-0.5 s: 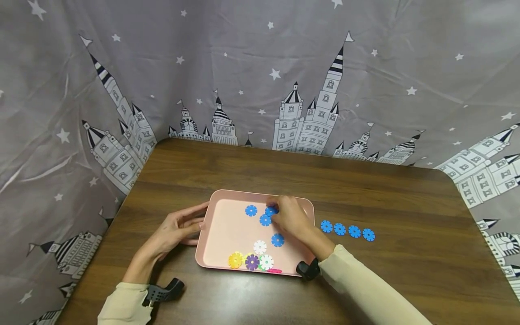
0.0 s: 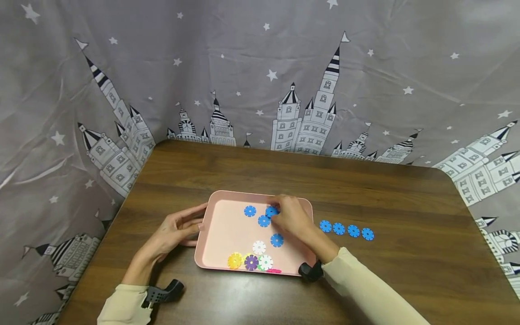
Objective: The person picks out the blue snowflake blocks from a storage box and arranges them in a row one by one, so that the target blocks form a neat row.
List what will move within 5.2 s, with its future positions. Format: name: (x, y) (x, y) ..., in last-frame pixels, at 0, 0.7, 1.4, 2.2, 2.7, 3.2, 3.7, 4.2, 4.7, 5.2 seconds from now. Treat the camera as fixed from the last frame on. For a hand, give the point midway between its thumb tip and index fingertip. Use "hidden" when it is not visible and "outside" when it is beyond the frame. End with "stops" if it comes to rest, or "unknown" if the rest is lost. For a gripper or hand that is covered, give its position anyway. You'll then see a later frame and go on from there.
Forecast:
blue snowflake block: (271, 212) (327, 207) (378, 223) (384, 233) stops
right hand: (262, 208) (317, 206) (368, 222) (374, 230) (370, 225) (329, 206) (289, 204) (263, 206) (249, 209) (242, 209)

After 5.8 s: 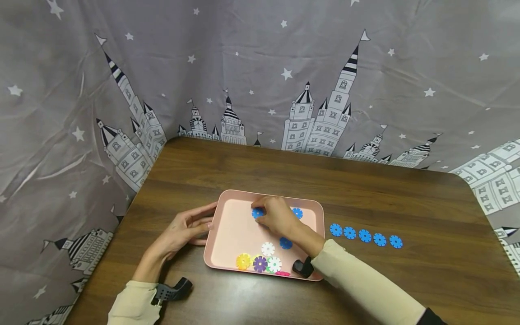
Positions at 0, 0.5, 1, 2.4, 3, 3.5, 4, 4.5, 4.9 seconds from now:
blue snowflake block: (258, 213) (258, 211) (276, 210) (391, 229) (415, 242) stops
right hand: (245, 211) (245, 208) (262, 206) (378, 226) (401, 238) (400, 238) (394, 230) (340, 210) (299, 208)

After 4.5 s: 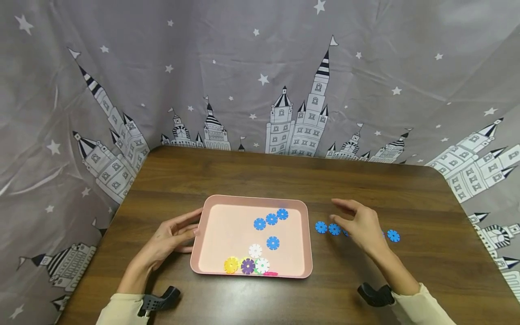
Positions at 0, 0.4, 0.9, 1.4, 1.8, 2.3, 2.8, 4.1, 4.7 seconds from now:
blue snowflake block: (259, 224) (259, 224) (259, 224) (259, 224) (259, 223) (259, 222) (259, 223) (313, 212) (379, 222)
right hand: (322, 208) (282, 208) (260, 214) (253, 217) (248, 223) (246, 222) (246, 223) (301, 210) (368, 221)

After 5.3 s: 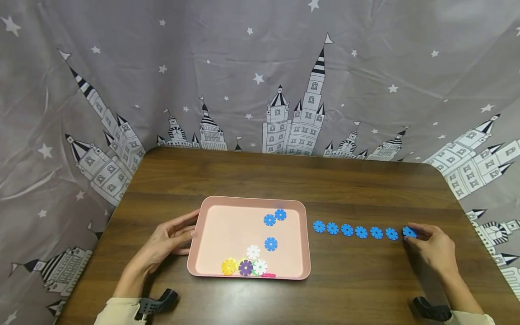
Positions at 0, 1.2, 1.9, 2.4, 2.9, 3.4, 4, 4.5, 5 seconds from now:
right hand: (397, 231) (395, 231) (338, 211) (291, 209) (268, 213) (258, 215) (255, 214) (256, 220) (255, 222)

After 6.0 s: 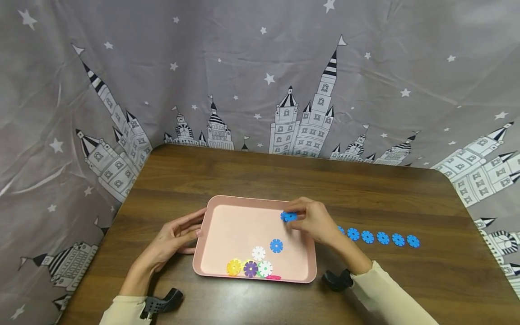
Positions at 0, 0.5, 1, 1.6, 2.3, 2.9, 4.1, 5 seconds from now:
blue snowflake block: (288, 217) (333, 214) (381, 224) (431, 237) (430, 241) stops
right hand: (276, 217) (319, 212) (365, 220) (416, 232) (416, 235) (416, 232) (296, 215) (276, 216)

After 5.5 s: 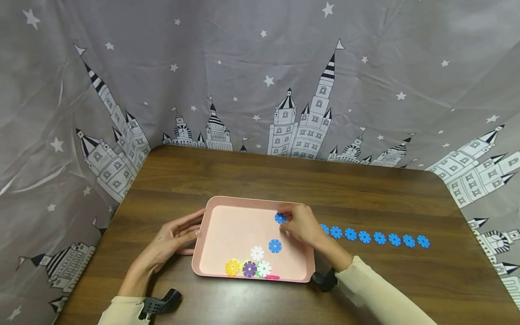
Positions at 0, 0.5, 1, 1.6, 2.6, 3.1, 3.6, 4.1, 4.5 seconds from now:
blue snowflake block: (280, 218) (278, 218) (275, 219) (272, 219) (275, 220) (277, 221) (285, 218) (315, 217) (342, 224)
right hand: (271, 218) (268, 218) (264, 219) (261, 218) (263, 221) (267, 220) (274, 218) (305, 217) (333, 223)

